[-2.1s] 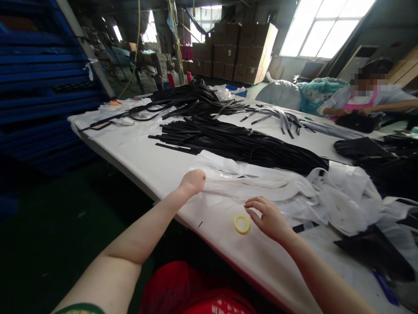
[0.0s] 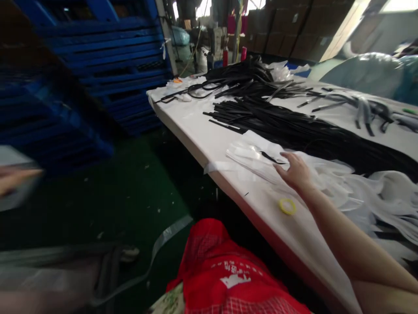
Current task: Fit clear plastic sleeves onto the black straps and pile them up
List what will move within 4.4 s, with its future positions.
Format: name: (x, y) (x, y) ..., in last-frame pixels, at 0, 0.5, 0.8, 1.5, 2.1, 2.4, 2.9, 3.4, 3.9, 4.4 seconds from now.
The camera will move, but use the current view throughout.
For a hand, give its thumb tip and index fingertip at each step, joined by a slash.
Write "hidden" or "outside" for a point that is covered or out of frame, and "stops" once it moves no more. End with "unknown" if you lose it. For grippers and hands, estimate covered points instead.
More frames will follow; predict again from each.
clear plastic sleeve: hidden (230, 221) (242, 218) (288, 246) (295, 247) (304, 263) (292, 257) (307, 272) (301, 261) (320, 242)
right hand: (275, 167)/(279, 157) (225, 230)/(225, 242) (239, 240)/(231, 230) (290, 252)/(281, 258) (299, 244)/(286, 248) (308, 245)/(296, 253) (307, 250)/(293, 248) (316, 266)/(300, 261) (337, 263)/(326, 255) (386, 263)/(381, 256)

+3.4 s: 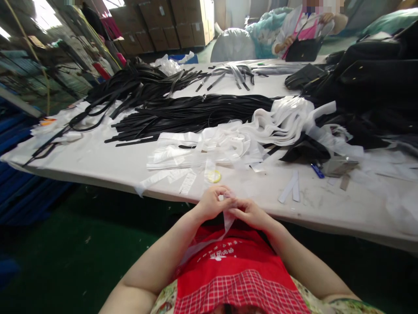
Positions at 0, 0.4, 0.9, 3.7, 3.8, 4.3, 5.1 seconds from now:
clear plastic sleeve: (227, 220) (230, 213) (228, 191) (124, 226) (121, 228) (136, 259) (140, 274)
pair of black straps: hidden hidden hidden (158, 133) (136, 165) (130, 195) (164, 195)
left hand: (236, 199)/(232, 202) (245, 185)/(242, 186) (244, 175)/(240, 182) (121, 227)/(130, 229) (119, 227)/(126, 227) (142, 252)/(144, 252) (146, 265)/(147, 248)
right hand: (230, 210)/(227, 214) (255, 191)/(250, 191) (257, 175)/(256, 173) (138, 149)/(146, 148) (125, 181)/(135, 175) (126, 200)/(147, 202) (145, 205)/(153, 214)

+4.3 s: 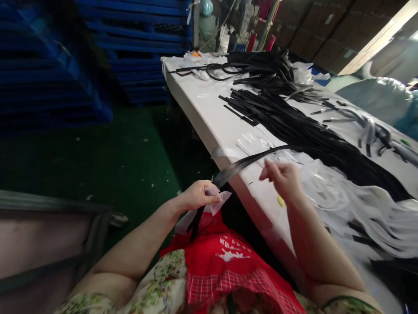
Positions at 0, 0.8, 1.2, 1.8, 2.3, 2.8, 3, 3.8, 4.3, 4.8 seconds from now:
clear plastic sleeve: (214, 201) (205, 211) (208, 226) (206, 234) (206, 234) (204, 230) (203, 233) (197, 227) (204, 222) (204, 224)
pair of black straps: (251, 160) (277, 185) (284, 186) (281, 188) (269, 186) (280, 186) (276, 187) (251, 182) (278, 192) (278, 194)
left hand: (224, 202)/(219, 201) (216, 211)/(216, 199) (218, 232)/(213, 229) (221, 236)/(213, 235) (224, 234)/(220, 229) (218, 227)/(215, 225) (220, 230)/(214, 231) (223, 219)/(217, 218) (217, 221)/(212, 216) (220, 220)/(212, 217)
right hand: (254, 163)/(252, 174) (266, 180)/(250, 186) (288, 174)/(270, 182) (289, 176)/(273, 184) (260, 181)/(248, 188) (281, 179)/(267, 189) (276, 178)/(266, 189) (229, 201)/(230, 207) (288, 183)/(272, 190) (287, 186)/(271, 193)

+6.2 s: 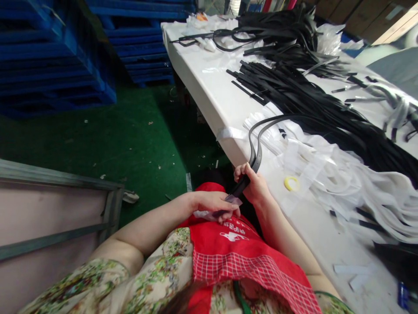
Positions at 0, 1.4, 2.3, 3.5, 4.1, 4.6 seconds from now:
clear plastic sleeve: (216, 212) (196, 207) (222, 197) (215, 198) (215, 181) (238, 166)
pair of black straps: (255, 159) (246, 156) (277, 161) (253, 167) (306, 92) (392, 35)
left hand: (242, 207)/(238, 216) (229, 183)/(224, 192) (247, 183)/(237, 192) (242, 181)/(236, 191) (286, 124)/(273, 146) unknown
right hand: (245, 167)/(241, 175) (238, 151)/(234, 165) (288, 142)/(275, 151) (268, 139)/(260, 149) outside/(334, 30) unknown

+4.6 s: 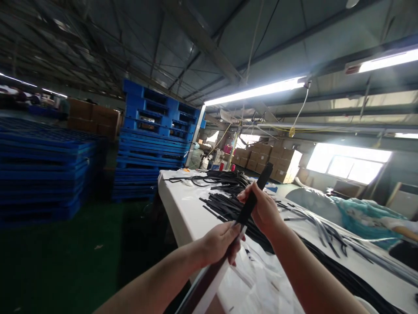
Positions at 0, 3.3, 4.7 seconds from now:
clear plastic sleeve: (206, 283) (365, 279) (335, 267)
pair of black straps: (242, 220) (365, 279) (335, 267)
left hand: (242, 222)/(242, 238) (258, 235)/(257, 221) (304, 306)/(312, 307)
right hand: (252, 183)/(247, 193) outside outside

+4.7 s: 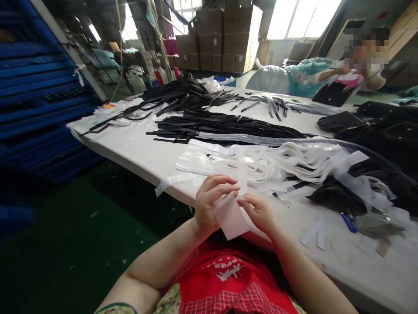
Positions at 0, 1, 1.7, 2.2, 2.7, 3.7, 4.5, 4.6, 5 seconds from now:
clear plastic sleeve: (230, 215) (119, 199) (135, 239) (150, 276) (182, 246) (208, 188) (172, 201) (158, 209) hidden
left hand: (234, 193)/(241, 190) (78, 214)/(76, 222) unknown
right hand: (240, 201)/(236, 208) (230, 165)/(231, 153) (234, 161)/(242, 148) (161, 276)/(158, 248) (186, 243)/(185, 244) (230, 173)/(228, 166) (233, 165)/(239, 151) stops

